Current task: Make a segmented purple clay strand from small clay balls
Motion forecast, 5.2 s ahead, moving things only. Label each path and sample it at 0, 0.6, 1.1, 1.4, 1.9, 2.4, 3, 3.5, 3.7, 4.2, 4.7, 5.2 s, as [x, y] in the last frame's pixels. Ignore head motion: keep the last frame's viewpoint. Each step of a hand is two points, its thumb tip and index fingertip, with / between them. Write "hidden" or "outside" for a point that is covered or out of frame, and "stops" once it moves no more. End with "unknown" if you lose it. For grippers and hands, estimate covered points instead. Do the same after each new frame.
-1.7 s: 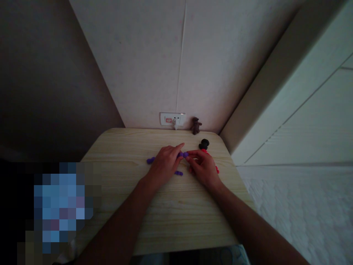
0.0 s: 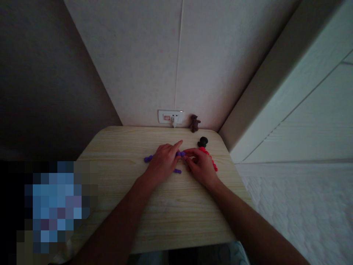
small purple clay ball: [179, 172] [179, 172] [179, 172] [179, 172] [181, 163] [183, 154] [188, 153] [188, 153] stops
small purple clay ball: [175, 171] [175, 171] [175, 171] [175, 171] [178, 162] [181, 154] [186, 153] [186, 152] stops
left hand: [179, 156]/[183, 142] [179, 156]/[183, 143] [180, 157]/[184, 145] [181, 158]/[183, 146] [168, 146]/[174, 142] [179, 152]/[182, 152] [187, 154]/[186, 152] [189, 156]/[185, 151] stops
right hand: [184, 157]/[182, 154] [186, 158]/[184, 152] [187, 156]/[186, 150] [188, 155]/[188, 150] [172, 173]/[174, 165] [182, 159]/[183, 153] [185, 158]/[189, 152] [185, 160]/[189, 153] [184, 159]/[188, 150] [186, 155]/[187, 149] stops

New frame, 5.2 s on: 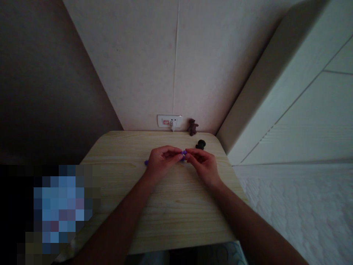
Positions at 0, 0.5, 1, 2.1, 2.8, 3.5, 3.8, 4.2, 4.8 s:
left hand: [186, 156]/[182, 152] [161, 148]/[165, 145] [177, 160]/[177, 152] [181, 160]/[180, 157] [181, 162]/[181, 160] [180, 160]/[179, 157] [178, 157]/[179, 153] [177, 156]/[178, 151] [181, 158]/[182, 157]
right hand: [185, 156]/[186, 151] [185, 155]/[183, 151] [181, 160]/[183, 157] [181, 164]/[183, 158] [181, 164]/[182, 161] [184, 156]/[185, 159] [184, 157]/[182, 156] [183, 158]/[181, 154] [180, 163]/[179, 154]

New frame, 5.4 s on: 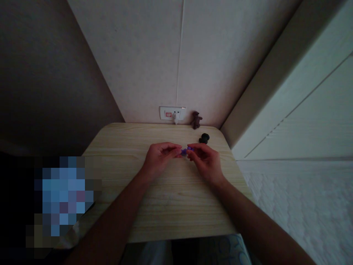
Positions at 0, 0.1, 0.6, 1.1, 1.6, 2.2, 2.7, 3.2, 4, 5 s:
small purple clay ball: [189, 149] [189, 149] [187, 149] [185, 152] [186, 150] [185, 152] [185, 150] [187, 150] [188, 148] [169, 147]
small purple clay ball: hidden hidden hidden hidden [181, 150] [183, 152] [183, 150] [168, 140] [148, 138] hidden
left hand: [183, 150]/[181, 148] [184, 151]/[180, 151] [182, 148]/[182, 145] [186, 153]/[182, 151] [185, 152]/[180, 148] [187, 155]/[182, 152] [186, 153]/[183, 148] [172, 139]/[170, 135] [151, 139]/[156, 138] [164, 159]/[160, 143]
right hand: [187, 152]/[187, 147] [186, 152]/[187, 147] [187, 152]/[185, 148] [185, 157]/[182, 149] [185, 155]/[186, 145] [184, 156]/[182, 154] [185, 155]/[184, 151] [187, 151]/[187, 150] [189, 147]/[187, 146] [169, 146]/[170, 148]

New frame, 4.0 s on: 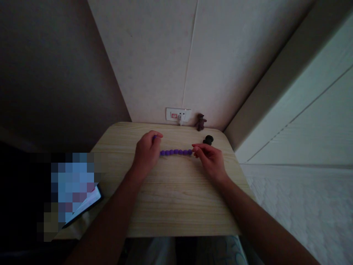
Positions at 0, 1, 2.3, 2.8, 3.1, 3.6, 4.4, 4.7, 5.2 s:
small purple clay ball: [194, 149] [174, 147] hidden [166, 155] [165, 155] hidden hidden hidden hidden
small purple clay ball: [155, 137] hidden [139, 142] [145, 143] [146, 143] hidden hidden hidden hidden
left hand: [158, 139]/[162, 138] [169, 158]/[166, 143] [144, 150]/[145, 138] [150, 150]/[152, 140] [148, 145]/[153, 139] [172, 159]/[172, 152] [172, 161]/[173, 155] stops
right hand: [194, 147]/[192, 147] [174, 146]/[175, 148] unknown

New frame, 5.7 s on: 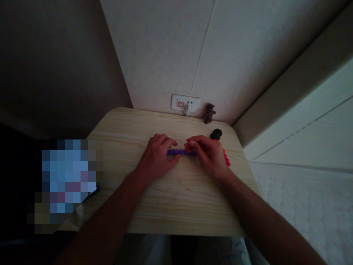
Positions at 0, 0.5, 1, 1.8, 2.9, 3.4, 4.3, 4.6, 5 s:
small purple clay ball: hidden hidden hidden [185, 146] [178, 150] stops
right hand: [189, 144]/[186, 142] [191, 143]/[182, 137] [189, 146]/[181, 140] [185, 150]/[183, 144] [181, 152]/[177, 152] stops

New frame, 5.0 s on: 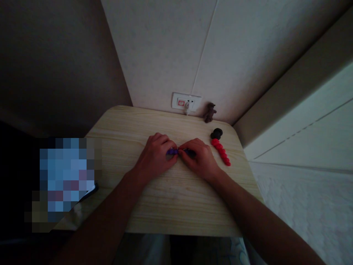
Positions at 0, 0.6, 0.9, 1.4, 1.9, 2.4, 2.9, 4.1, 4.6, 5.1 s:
small purple clay ball: hidden hidden [180, 145] [202, 135] hidden hidden hidden [199, 144] stops
left hand: [175, 154]/[175, 152] [172, 143]/[179, 139] [178, 145]/[180, 132] [159, 133]/[164, 128] [148, 125]/[147, 121] [152, 128]/[158, 129] [174, 147]/[175, 138] [177, 150]/[177, 146] [175, 148]/[176, 146] [174, 148]/[176, 144]
right hand: [180, 152]/[178, 153] [191, 142]/[186, 138] [181, 154]/[176, 142] [201, 138]/[199, 133] [205, 132]/[205, 134] [206, 132]/[202, 128] [207, 131]/[205, 137] [200, 146]/[197, 145] [198, 149]/[199, 149] [198, 148]/[194, 144]

